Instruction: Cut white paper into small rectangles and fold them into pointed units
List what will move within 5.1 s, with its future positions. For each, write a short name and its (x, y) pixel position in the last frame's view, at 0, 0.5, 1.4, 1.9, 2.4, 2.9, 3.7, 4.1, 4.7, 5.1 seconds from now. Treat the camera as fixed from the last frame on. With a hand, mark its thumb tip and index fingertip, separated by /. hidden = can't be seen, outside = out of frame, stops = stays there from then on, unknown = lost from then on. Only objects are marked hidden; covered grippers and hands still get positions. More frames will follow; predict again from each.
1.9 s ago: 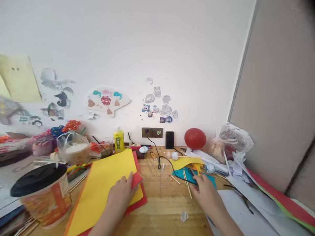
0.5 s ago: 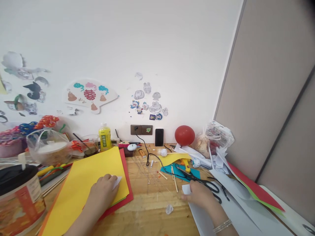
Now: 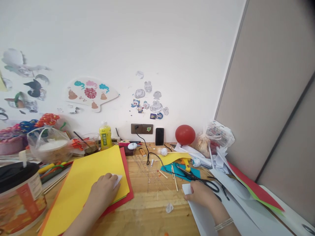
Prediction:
white paper sheet: (212, 212) (209, 212) (206, 211) (210, 209) (212, 203) (166, 186) (153, 178) (154, 180) (165, 165) (163, 167)
left hand: (116, 182)/(115, 184) (116, 182)/(115, 184) (169, 203)/(171, 196) (204, 200)/(201, 196) (203, 202)/(201, 194) (145, 168)/(143, 158) (118, 160)/(122, 157) (124, 151)/(132, 146) (146, 181)/(148, 174) (145, 179)/(148, 179)

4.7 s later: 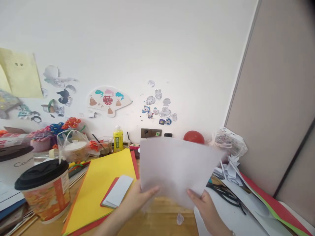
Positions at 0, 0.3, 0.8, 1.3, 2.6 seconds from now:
white paper sheet: (175, 170) (173, 172) (175, 185) (189, 214) (181, 214)
left hand: (159, 184)/(159, 178) (156, 183)/(159, 183) (160, 195)/(160, 197) outside/(168, 224) unknown
right hand: (187, 188)/(184, 186) (183, 193)/(180, 192) (206, 204)/(199, 190) (207, 222)/(208, 230) (186, 197)/(186, 201)

